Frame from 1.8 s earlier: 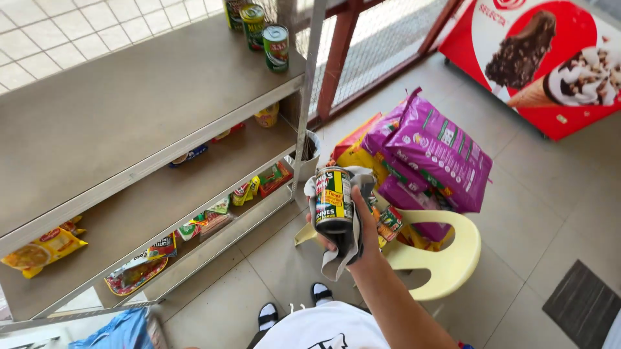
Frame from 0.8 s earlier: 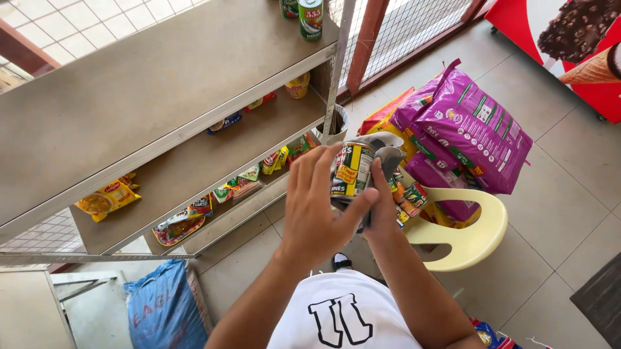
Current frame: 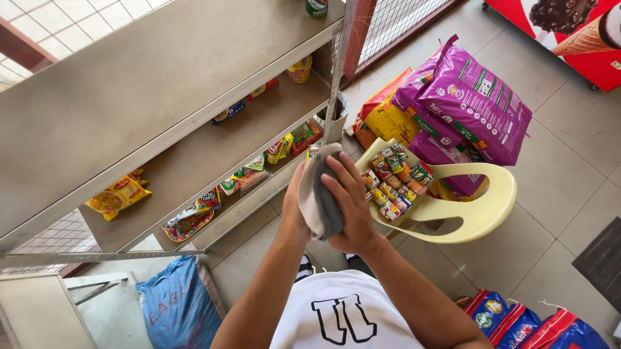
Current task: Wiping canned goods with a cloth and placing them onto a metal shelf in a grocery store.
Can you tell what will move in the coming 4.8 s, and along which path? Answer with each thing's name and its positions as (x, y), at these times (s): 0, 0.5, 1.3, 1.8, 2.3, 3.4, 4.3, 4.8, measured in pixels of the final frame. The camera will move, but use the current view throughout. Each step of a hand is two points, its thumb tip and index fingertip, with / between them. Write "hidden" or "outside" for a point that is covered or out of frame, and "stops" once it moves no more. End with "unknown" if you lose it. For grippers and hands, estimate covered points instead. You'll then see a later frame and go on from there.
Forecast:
Young's Town sardine can: (313, 160) (341, 202) (370, 172) (402, 157) (414, 148) (403, 162) (402, 156) (401, 153)
grey and white cloth: (322, 194) (373, 176) (404, 182) (443, 162) (461, 159) (446, 160) (438, 178) (446, 169)
left hand: (309, 170)/(322, 158) (336, 194)/(345, 183) (383, 195)/(378, 152) (417, 176)/(408, 136) (428, 169)/(415, 129) (420, 178)/(405, 139) (425, 172)/(410, 132) (420, 170)/(402, 136)
right hand: (321, 208)/(329, 170) (359, 167)/(364, 157) (397, 192)/(394, 166) (438, 178)/(432, 146) (451, 175)/(443, 141) (430, 175)/(431, 145) (433, 184)/(432, 161) (434, 171)/(437, 149)

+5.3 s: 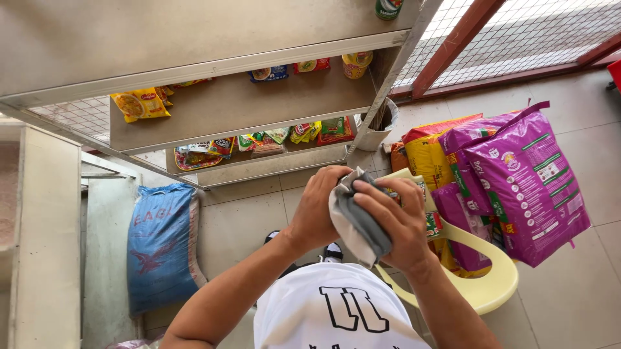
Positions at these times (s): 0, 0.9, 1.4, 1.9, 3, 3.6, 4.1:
Young's Town sardine can: (343, 184) (270, 164) (240, 170) (238, 171) (243, 155) (243, 144) (264, 153)
grey and white cloth: (359, 221) (253, 197) (248, 188) (234, 190) (275, 193) (237, 197) (242, 196)
left hand: (357, 211)/(349, 171) (278, 198)/(276, 158) (250, 194)/(251, 152) (244, 194)/(250, 156) (239, 132)/(261, 147) (233, 118)/(259, 140) (256, 132)/(273, 148)
right hand: (352, 223)/(359, 195) (248, 197)/(257, 171) (237, 190)/(253, 164) (224, 193)/(244, 164) (281, 216)/(299, 173) (239, 191)/(242, 178) (240, 195)/(251, 179)

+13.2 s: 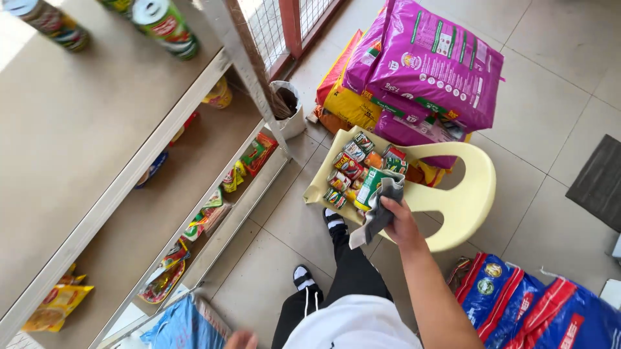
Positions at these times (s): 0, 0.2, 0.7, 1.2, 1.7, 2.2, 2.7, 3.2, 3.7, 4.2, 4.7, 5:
grey and white cloth: (379, 208) (361, 235) (269, 297) outside outside outside (175, 320) outside outside outside outside outside
green and yellow Mega sardine can: (372, 189) (341, 212) (219, 321) (184, 308) (131, 302) (110, 348) (190, 275) (176, 275) (184, 304) (190, 325) outside (203, 330)
right hand: (384, 199)/(378, 194) (365, 225)/(355, 208) (276, 293)/(281, 258) outside/(187, 309) outside/(113, 296) outside/(94, 279) (144, 339)/(136, 264) outside outside outside outside/(184, 324) outside

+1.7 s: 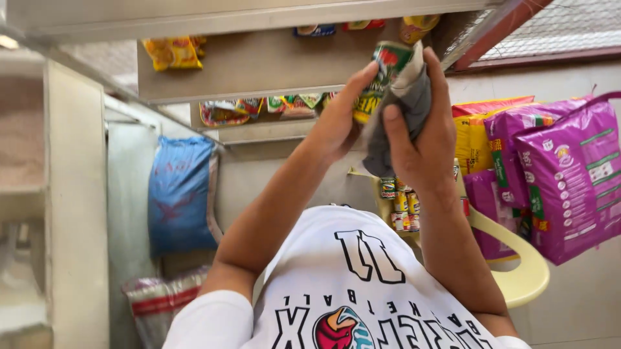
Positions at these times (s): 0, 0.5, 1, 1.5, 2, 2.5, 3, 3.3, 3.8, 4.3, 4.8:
grey and white cloth: (403, 111) (416, 111) (460, 100) (427, 129) (335, 110) (344, 145) (363, 165) (350, 135) (453, 148) (491, 158) (480, 172)
green and yellow Mega sardine can: (380, 82) (384, 88) (417, 102) (405, 96) (364, 122) (330, 143) (342, 150) (365, 147) (406, 141) (443, 145) (456, 131)
left hand: (369, 70)/(394, 75) (370, 66)/(402, 69) (405, 85)/(428, 76) (393, 93)/(418, 85) (326, 99)/(356, 91) (331, 127)/(356, 131) (339, 129)/(363, 138) (351, 109)/(380, 111) (420, 119)/(447, 122) (442, 126)/(460, 141) (450, 123)/(476, 124)
right hand: (390, 108)/(432, 59) (416, 87)/(445, 39) (463, 88)/(481, 51) (427, 119)/(452, 73) (314, 136)/(329, 90) (345, 126)/(384, 106) (370, 145)/(397, 123) (326, 148)/(372, 122) (458, 141)/(500, 124) (518, 126)/(530, 112) (490, 159)/(512, 123)

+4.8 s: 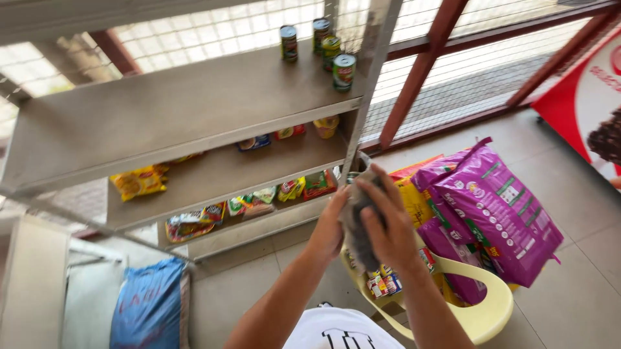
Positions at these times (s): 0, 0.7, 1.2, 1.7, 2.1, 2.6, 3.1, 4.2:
grey and white cloth: (361, 221) (325, 213) (257, 230) (245, 241) (276, 255) (252, 255) (263, 251) (277, 228)
green and yellow Mega sardine can: (349, 194) (309, 209) (256, 220) (248, 236) (267, 248) (253, 245) (260, 240) (264, 226)
left hand: (342, 189)/(363, 186) (299, 195)/(319, 193) (252, 203)/(272, 195) (246, 218)/(270, 214) (264, 234)/(285, 231) (254, 239)/(274, 226) (248, 228)/(269, 239) (257, 206)/(280, 204)
right hand: (364, 209)/(367, 180) (318, 209)/(329, 176) (237, 255)/(268, 196) (230, 249)/(265, 217) (265, 251)/(301, 230) (237, 260)/(271, 219) (246, 241)/(290, 219) (267, 217)/(295, 194)

